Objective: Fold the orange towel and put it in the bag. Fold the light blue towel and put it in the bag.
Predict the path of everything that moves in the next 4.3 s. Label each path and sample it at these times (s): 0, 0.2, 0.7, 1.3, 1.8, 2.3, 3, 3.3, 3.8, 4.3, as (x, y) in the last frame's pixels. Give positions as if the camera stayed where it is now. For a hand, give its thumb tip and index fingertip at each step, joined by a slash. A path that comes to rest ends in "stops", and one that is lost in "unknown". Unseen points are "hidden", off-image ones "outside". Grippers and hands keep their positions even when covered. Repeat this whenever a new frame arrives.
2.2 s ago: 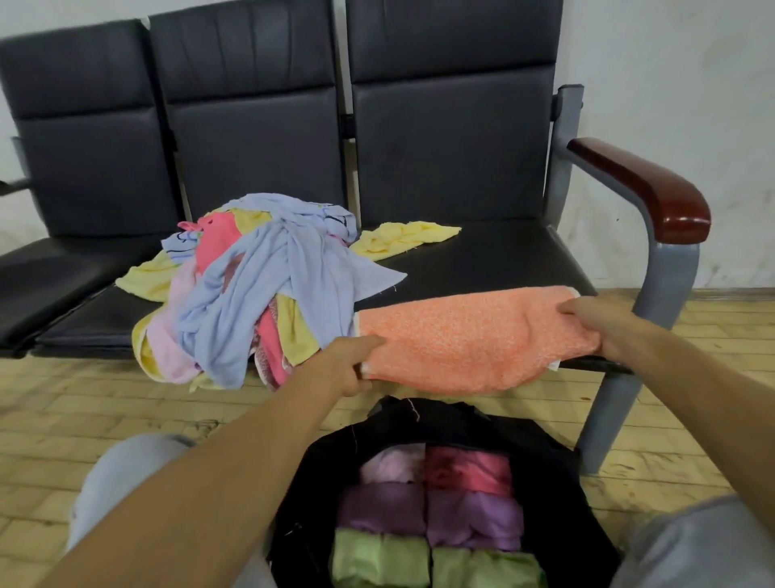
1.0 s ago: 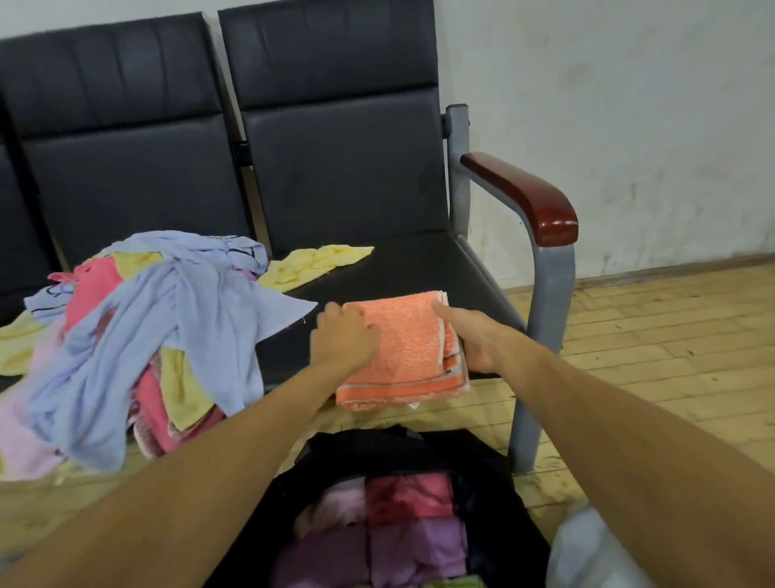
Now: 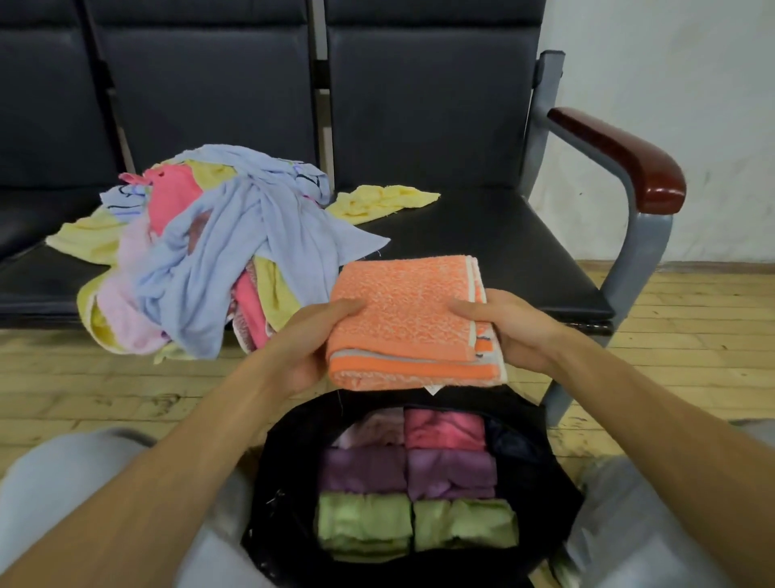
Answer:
orange towel: (412, 321) (420, 319) (429, 337) (435, 380) (446, 437) (448, 426) (454, 423) stops
plain light blue towel: (297, 224) (297, 224) (297, 224) (297, 224) (297, 224) (297, 224) (297, 224) (297, 224) (297, 232) (335, 231)
left hand: (368, 301)/(369, 308) (367, 309)/(375, 317) (364, 316)/(389, 321) (403, 387)/(400, 375) (417, 433)/(412, 421) (422, 423)/(407, 413) (405, 378)/(410, 374) (319, 296)/(335, 293) (251, 272)/(265, 266) (318, 262)/(322, 255)
right hand: (446, 304)/(434, 301) (459, 309)/(443, 298) (494, 291)/(463, 317) (467, 377)/(462, 371) (481, 449)/(487, 443) (478, 429)/(486, 432) (456, 377)/(449, 385) (388, 294)/(383, 302) (301, 287)/(316, 278) (403, 240)/(398, 241)

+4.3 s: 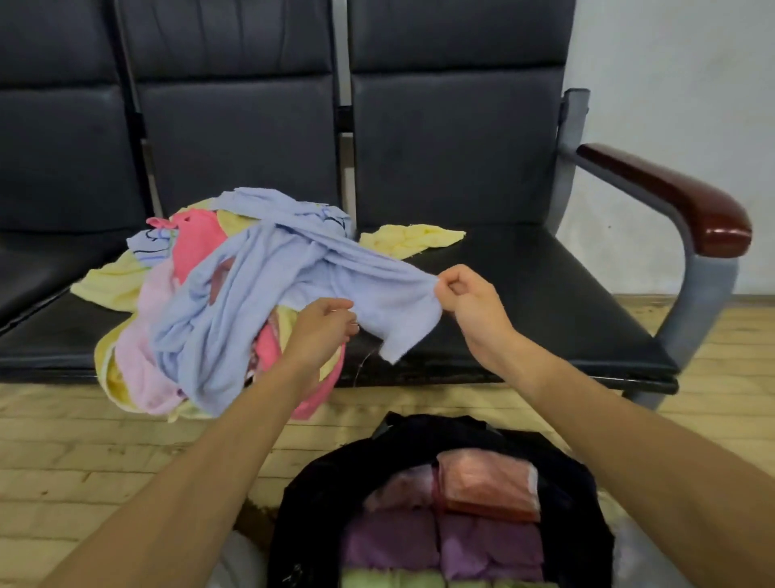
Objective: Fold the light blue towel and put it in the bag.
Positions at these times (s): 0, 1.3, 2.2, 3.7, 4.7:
plain light blue towel: (363, 279) (399, 320) (402, 340) (418, 387) (422, 358)
left hand: (346, 314)/(350, 306) (404, 352)/(415, 335) (364, 348)/(369, 352) (343, 382)/(346, 366) (279, 310)/(272, 302)
right hand: (438, 290)/(434, 292) (480, 345)/(479, 353) (473, 310)/(471, 320) (498, 336)/(492, 348) (573, 291)/(561, 274)

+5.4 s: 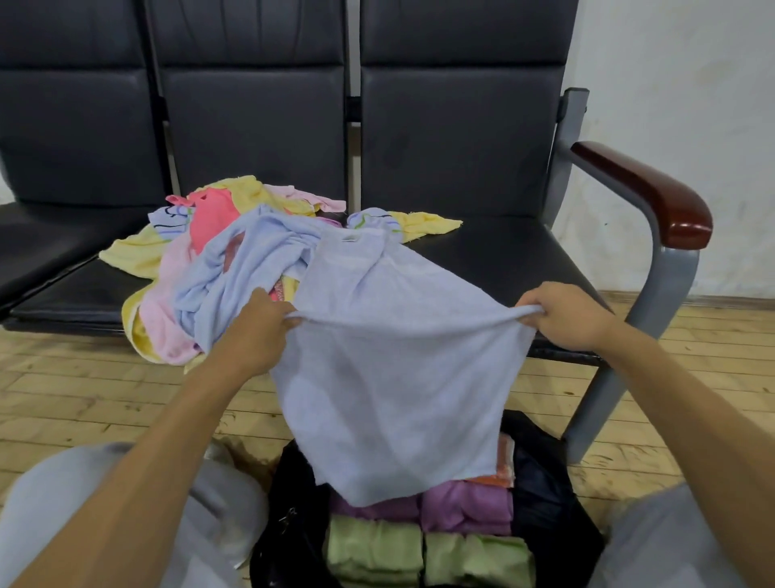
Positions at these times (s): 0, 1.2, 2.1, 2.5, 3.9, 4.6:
plain light blue towel: (400, 352) (408, 347) (410, 365) (406, 351) (411, 363) (442, 327)
left hand: (290, 317)/(284, 328) (275, 275)/(286, 266) (280, 273)/(286, 279) (278, 268)/(285, 265) (293, 273)/(292, 259) (321, 225)/(320, 230)
right hand: (522, 316)/(514, 327) (559, 250)/(549, 261) (556, 258)/(548, 261) (552, 261)/(544, 264) (551, 268)/(552, 258) (586, 236)/(595, 232)

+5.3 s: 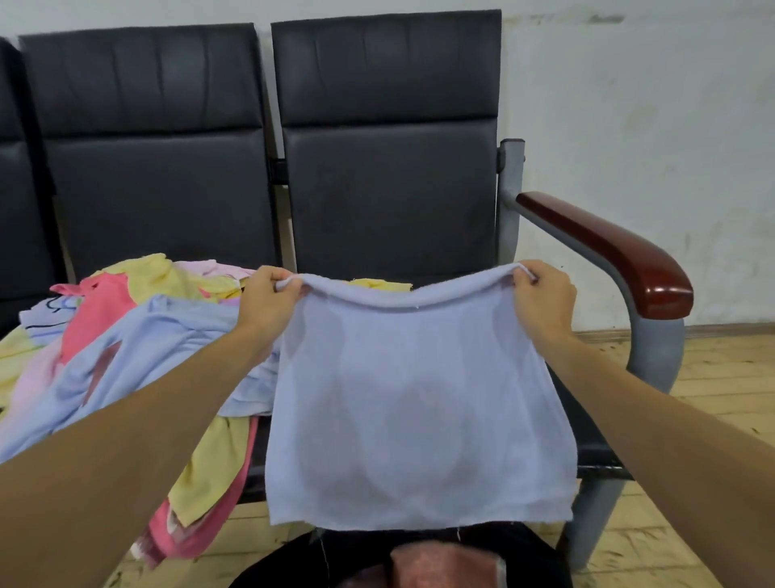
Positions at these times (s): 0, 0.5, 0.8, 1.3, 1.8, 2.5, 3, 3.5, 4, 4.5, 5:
plain light blue towel: (418, 402) (415, 424) (418, 427) (409, 399) (404, 409) (420, 410) (418, 437) (406, 437) (415, 445) (422, 443) (383, 441)
left hand: (294, 275)/(294, 279) (281, 340)/(282, 344) (305, 444)/(318, 431) (300, 375)/(318, 369) (308, 440)/(320, 443) (318, 423)/(309, 410) (289, 401)/(308, 402) (328, 347)/(335, 348) (484, 391)/(480, 408) (350, 450)/(360, 418) (335, 439)/(344, 448)
right hand: (525, 268)/(512, 267) (545, 322)/(532, 324) (530, 406)/(516, 416) (523, 357)/(518, 351) (535, 399)/(537, 412) (522, 395)/(534, 403) (513, 394)/(524, 397) (485, 419)/(483, 410) (493, 411)/(478, 421) (438, 401)/(462, 398) (388, 362)/(383, 365)

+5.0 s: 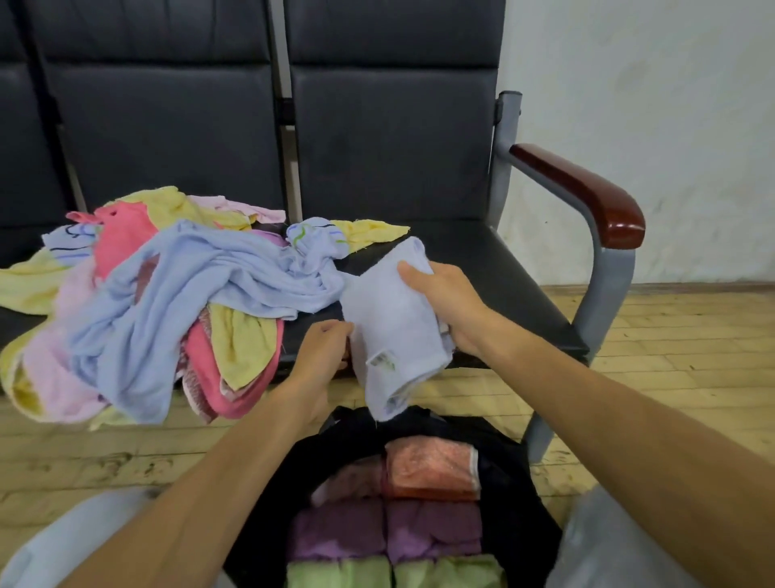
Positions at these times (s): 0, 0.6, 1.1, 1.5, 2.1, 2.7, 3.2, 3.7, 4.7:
plain light blue towel: (394, 327) (398, 385) (399, 380) (405, 391) (388, 412) (376, 516) (334, 459) (341, 471) (334, 481)
left hand: (354, 328)/(362, 333) (348, 352)/(356, 352) (333, 372)/(349, 357) (313, 372)/(334, 367) (337, 402)/(343, 406) (337, 512)/(329, 521) (301, 447)/(302, 455) (313, 457)/(302, 460) (208, 334)/(219, 326)
right hand: (401, 264)/(394, 270) (438, 348)/(427, 358) (450, 361)/(429, 346) (473, 328)/(456, 346) (425, 392)/(423, 394) (400, 508)/(403, 497) (366, 452)/(364, 449) (373, 468)/(383, 455) (297, 328)/(289, 333)

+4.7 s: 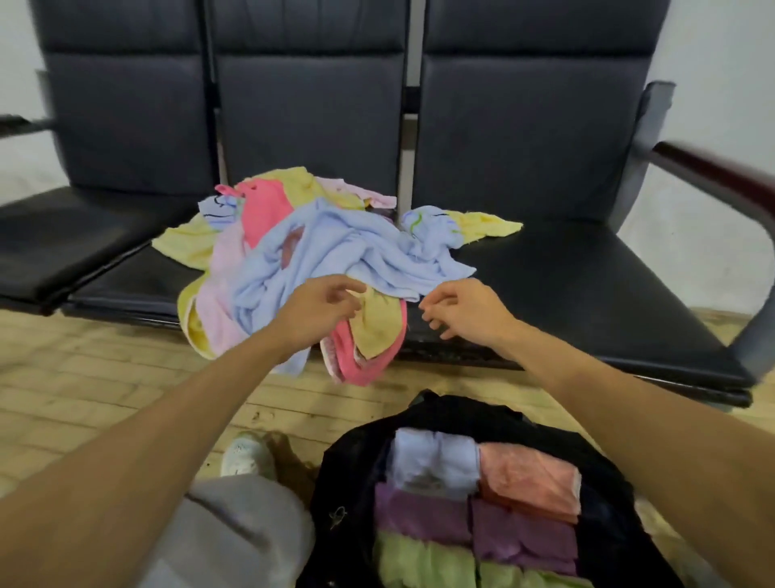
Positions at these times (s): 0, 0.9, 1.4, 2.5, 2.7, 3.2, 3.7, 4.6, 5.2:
light blue towel with striped end: (333, 242) (351, 252) (430, 308) (482, 341) (494, 358) (503, 369) (484, 389) (475, 394) (486, 402)
left hand: (355, 304)/(364, 297) (326, 268)/(316, 280) (420, 333)/(403, 346) (450, 353)/(451, 350) (458, 365)/(464, 360) (466, 350)/(442, 366) (456, 368)/(459, 358) (411, 354)/(410, 361) (412, 372)/(418, 390)
right hand: (432, 310)/(424, 314) (378, 299)/(371, 306) (456, 314)/(453, 304) (541, 370)/(532, 368) (552, 376)/(562, 379) (556, 346)/(557, 366) (544, 358)/(537, 367) (571, 380)/(558, 376) (590, 360)/(575, 361)

